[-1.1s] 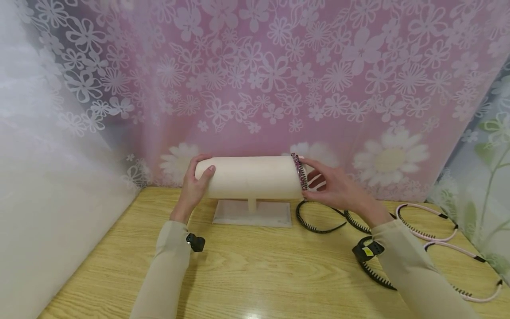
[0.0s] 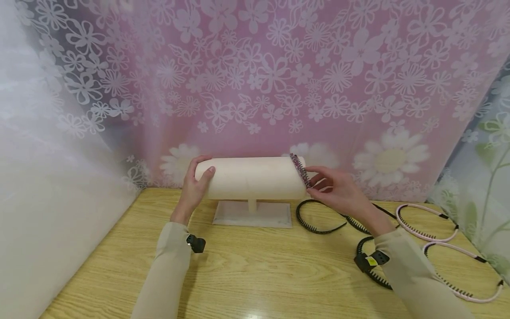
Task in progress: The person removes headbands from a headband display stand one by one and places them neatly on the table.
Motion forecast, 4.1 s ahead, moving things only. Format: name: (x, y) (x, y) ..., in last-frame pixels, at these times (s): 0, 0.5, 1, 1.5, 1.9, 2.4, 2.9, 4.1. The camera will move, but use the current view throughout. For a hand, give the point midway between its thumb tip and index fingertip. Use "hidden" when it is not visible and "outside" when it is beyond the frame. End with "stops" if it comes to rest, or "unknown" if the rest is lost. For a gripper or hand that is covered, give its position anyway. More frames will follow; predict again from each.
black headband with purple beads: (300, 171) (308, 168) (318, 178) (323, 194) (324, 209) (320, 227) (317, 240) hidden
right hand: (310, 181) (318, 181) (329, 192) (334, 209) (334, 225) (328, 243) (324, 256) unknown

